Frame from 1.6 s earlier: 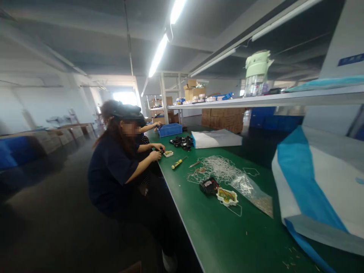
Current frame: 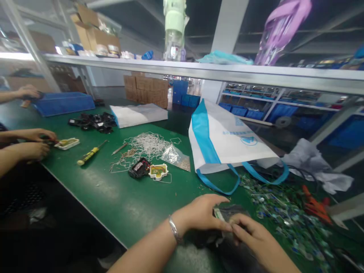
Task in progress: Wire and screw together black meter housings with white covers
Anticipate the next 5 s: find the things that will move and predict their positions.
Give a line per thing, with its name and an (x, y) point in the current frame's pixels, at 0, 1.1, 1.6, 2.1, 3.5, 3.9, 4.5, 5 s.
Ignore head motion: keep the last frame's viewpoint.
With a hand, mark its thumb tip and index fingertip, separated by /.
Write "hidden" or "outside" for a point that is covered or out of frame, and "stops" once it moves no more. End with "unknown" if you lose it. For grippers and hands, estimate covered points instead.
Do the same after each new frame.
black meter housing with white cover: (221, 224) (209, 244) (210, 258) (209, 259) (206, 205) stops
green and yellow pliers: hidden hidden hidden hidden (73, 153) (73, 153) (122, 149) (261, 221)
thin green wire: hidden (217, 244) (218, 254) (219, 264) hidden hidden hidden hidden
left hand: (235, 236)/(232, 203) (206, 268)/(215, 230) outside/(214, 244) outside/(215, 245) (101, 156)/(97, 154) (88, 157)/(83, 158) (111, 161)/(112, 164) (256, 268)/(254, 268)
right hand: (231, 223)/(233, 234) (226, 242)/(229, 263) unknown

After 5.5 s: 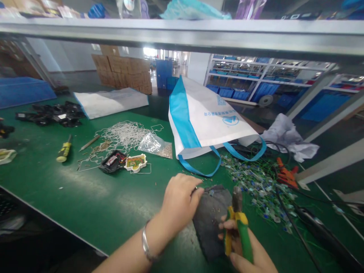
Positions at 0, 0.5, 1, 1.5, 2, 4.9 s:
black meter housing with white cover: (195, 193) (185, 196) stops
green and yellow pliers: (237, 224) (216, 224) (215, 219) (211, 219) (210, 212) (209, 213)
left hand: (202, 189)/(205, 186) (203, 187)/(204, 191) (203, 187)/(204, 193) (200, 187)/(202, 193) stops
right hand: (230, 251)/(224, 228) (217, 248)/(208, 229) (211, 235)/(215, 237) (204, 226)/(203, 234) (201, 224)/(205, 229) (205, 219)/(202, 229)

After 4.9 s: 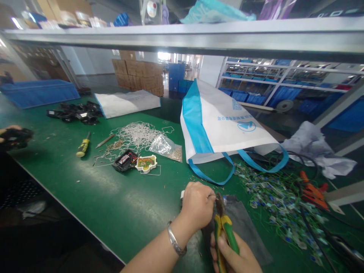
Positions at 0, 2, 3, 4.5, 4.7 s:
green and yellow pliers: (223, 227) (231, 243) (229, 228) (237, 246) (237, 247)
left hand: (212, 196)/(212, 202) (215, 200)/(216, 207) (215, 199)/(214, 205) (218, 204)/(220, 211) (218, 204)/(220, 209)
right hand: (218, 234)/(213, 244) (231, 263)/(226, 262) (220, 236)/(223, 247) (237, 269)/(227, 261) (237, 265)/(231, 268)

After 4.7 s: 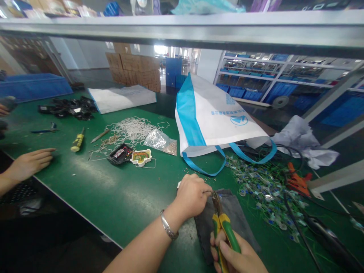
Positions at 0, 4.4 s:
black meter housing with white cover: (189, 195) (198, 197)
green and yellow pliers: (222, 226) (146, 194)
blue-handled cutters: (45, 130) (229, 238)
left hand: (207, 191)/(210, 196) (218, 198)/(218, 203)
right hand: (220, 240)/(217, 245) (235, 257)/(220, 243)

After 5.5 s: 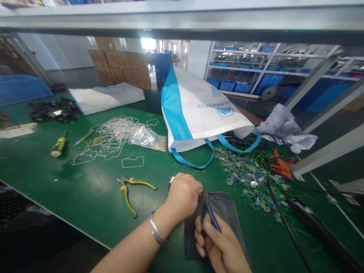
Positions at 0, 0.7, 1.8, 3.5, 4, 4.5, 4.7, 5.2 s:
black meter housing with white cover: (182, 190) (181, 190) (183, 188) (189, 187) (183, 192) (183, 192) (183, 192) (190, 195)
green and yellow pliers: (131, 191) (131, 191) (131, 191) (131, 191) (90, 184) (14, 164) stops
blue-handled cutters: (208, 216) (209, 209) (221, 217) hidden (145, 210) (114, 177) (72, 174) (72, 174)
left hand: (199, 189)/(199, 195) (199, 190)/(198, 196) (204, 197)/(202, 203) (185, 191)/(189, 180) (82, 184)/(91, 182) (95, 186)/(105, 175) (111, 192)/(120, 183) (129, 178)/(123, 164)
right hand: (205, 220)/(203, 228) (208, 217)/(205, 224) (226, 223)/(219, 232) unknown

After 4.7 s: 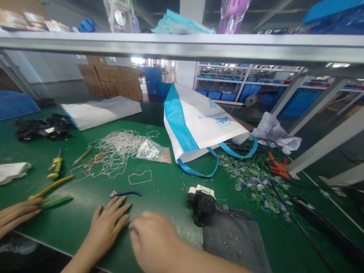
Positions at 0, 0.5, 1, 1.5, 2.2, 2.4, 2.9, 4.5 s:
black meter housing with white cover: (202, 204) (204, 206) (207, 203) (205, 199) (214, 187) (246, 226) (237, 222) (236, 224)
black electric screwdriver: (325, 226) (325, 226) (325, 226) (325, 226) (361, 246) outside outside (286, 223)
left hand: (123, 213)/(130, 202) (143, 196)/(134, 182) (212, 212)/(214, 191) (213, 207)/(206, 181) (220, 200)/(217, 181) (245, 237)/(250, 215) (237, 236)/(233, 209) (236, 240)/(233, 214)
right hand: (138, 234)/(134, 232) (220, 215)/(218, 205) (240, 236)/(244, 252) (267, 229)/(265, 227) (335, 231)/(327, 221) unknown

